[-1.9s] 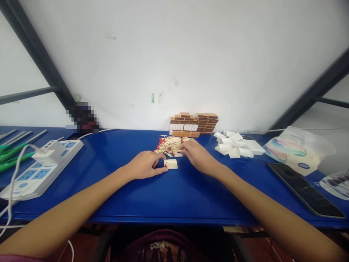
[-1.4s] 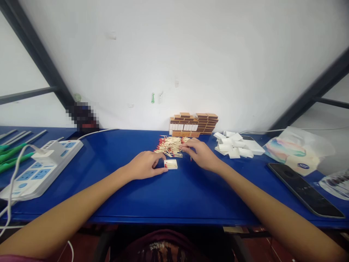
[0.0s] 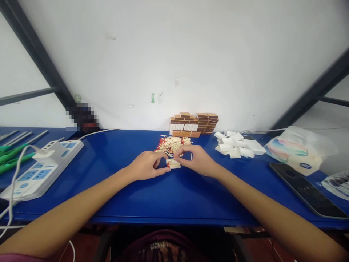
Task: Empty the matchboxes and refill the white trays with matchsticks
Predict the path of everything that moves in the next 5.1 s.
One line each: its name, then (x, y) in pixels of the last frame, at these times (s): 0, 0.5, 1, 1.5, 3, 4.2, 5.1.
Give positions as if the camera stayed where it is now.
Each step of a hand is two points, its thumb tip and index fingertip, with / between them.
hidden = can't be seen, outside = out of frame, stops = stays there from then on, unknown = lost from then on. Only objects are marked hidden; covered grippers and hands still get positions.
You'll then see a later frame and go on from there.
right hand: (177, 158)/(175, 159) (176, 160)/(173, 159) (175, 155)/(175, 154) (172, 158)/(174, 158) (182, 151)/(183, 153) (183, 156)/(183, 158) (179, 155)/(179, 156)

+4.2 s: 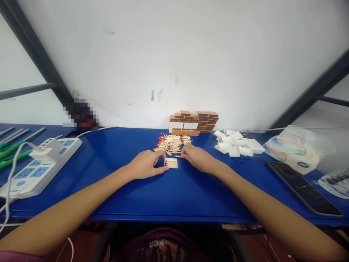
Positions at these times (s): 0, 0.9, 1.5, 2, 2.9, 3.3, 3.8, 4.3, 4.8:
right hand: (183, 155)/(183, 157) (179, 154)/(179, 154) (180, 154)/(182, 155) (182, 154)/(184, 154) (176, 161)/(177, 163) (174, 160)/(176, 162) (171, 161)/(173, 161) (173, 160)/(174, 160) (182, 147)/(183, 150)

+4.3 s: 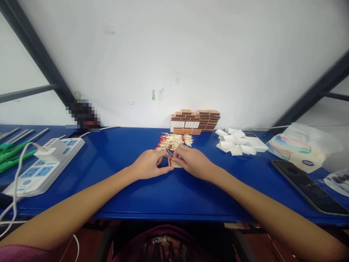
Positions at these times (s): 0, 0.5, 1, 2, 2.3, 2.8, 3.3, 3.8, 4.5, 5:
white matchbox tray filled with matches: (174, 163) (175, 158) (176, 164) (175, 161) (175, 161) (174, 160) (165, 145) (169, 155) (160, 140) (160, 140)
orange-brown matchbox sleeve: (204, 111) (204, 111) (204, 111) (205, 111) (220, 107) (193, 144) (195, 146) hidden hidden (199, 145)
left hand: (173, 169)/(169, 161) (172, 165)/(170, 157) (173, 168)/(171, 160) (174, 168)/(170, 158) (173, 168)/(170, 155) (169, 165)/(169, 156) (162, 151)/(159, 146) (166, 160)/(164, 153) (157, 145)/(156, 139) (157, 145)/(155, 139)
right hand: (174, 159)/(175, 159) (183, 146)/(184, 149) (186, 144)/(186, 147) (209, 113)/(219, 115) (223, 105)/(226, 108) (197, 142)/(201, 144) (190, 145)/(194, 146) (183, 150)/(186, 153) (176, 147)/(177, 149) (167, 157)/(169, 156)

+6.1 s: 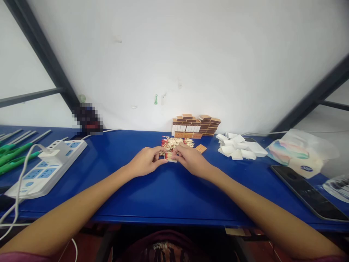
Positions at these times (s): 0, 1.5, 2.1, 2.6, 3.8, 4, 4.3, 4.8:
white matchbox tray filled with matches: (171, 156) (175, 164) (175, 164) (181, 155) (181, 147) (179, 149) (178, 146) hidden
orange-brown matchbox sleeve: (201, 148) (180, 151) (168, 151) (166, 151) (170, 148) (170, 150) (172, 148) (171, 148)
left hand: (168, 161)/(168, 153) (173, 168)/(169, 153) (167, 157)/(166, 149) (163, 157)/(165, 146) (165, 150)/(166, 146) (165, 150)/(167, 146) (169, 155)/(167, 145) (169, 155)/(168, 146)
right hand: (173, 157)/(175, 158) (182, 157)/(183, 150) (179, 172)/(178, 161) (185, 161)/(181, 151) (182, 151)/(183, 144) (181, 153)/(181, 146) (178, 151)/(176, 141) (171, 163)/(171, 140)

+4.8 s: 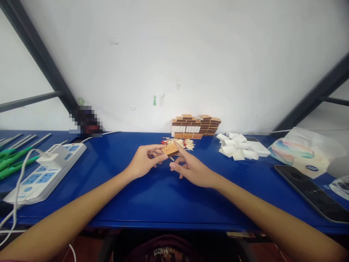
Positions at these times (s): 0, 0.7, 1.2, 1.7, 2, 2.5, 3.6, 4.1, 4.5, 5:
orange-brown matchbox sleeve: (170, 149) (162, 130) (166, 130) stops
left hand: (169, 157)/(167, 147) (162, 134)/(160, 128) (166, 133)/(163, 130) (159, 145)/(158, 144) (161, 154)/(162, 151) (164, 157)/(162, 155) (176, 180)/(172, 168) (179, 175)/(169, 177) (176, 182)/(181, 165) (178, 184)/(175, 171)
right hand: (170, 165)/(171, 142) (185, 149)/(183, 152) (184, 151)/(182, 154) (224, 142)/(226, 141) (232, 146)/(239, 150) (233, 147)/(231, 142) (185, 162)/(184, 164) (182, 160)/(185, 165) (182, 172)/(186, 170) (194, 148)/(193, 147)

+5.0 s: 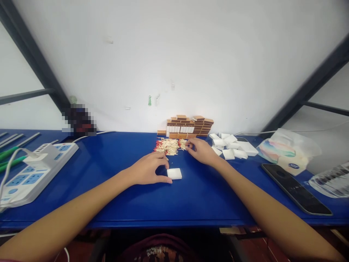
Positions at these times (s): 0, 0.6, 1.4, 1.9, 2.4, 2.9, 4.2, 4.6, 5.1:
white matchbox tray: (174, 174) (174, 173) (174, 171) (170, 164) stops
small bunch of red-tipped matchsticks: (183, 145) (182, 147) (183, 147) (184, 146) (169, 161) (171, 163) hidden hidden hidden
left hand: (172, 184)/(169, 171) (172, 183)/(171, 170) (171, 177)/(171, 168) (168, 170)/(168, 162) (168, 170)/(166, 164) stops
right hand: (188, 148)/(187, 147) (182, 150)/(185, 150) (186, 149)/(188, 150) (185, 148)/(187, 150) (171, 163)/(172, 165) (172, 164)/(172, 165) (187, 155)/(188, 154) (188, 156)/(190, 157) (190, 155)/(192, 157)

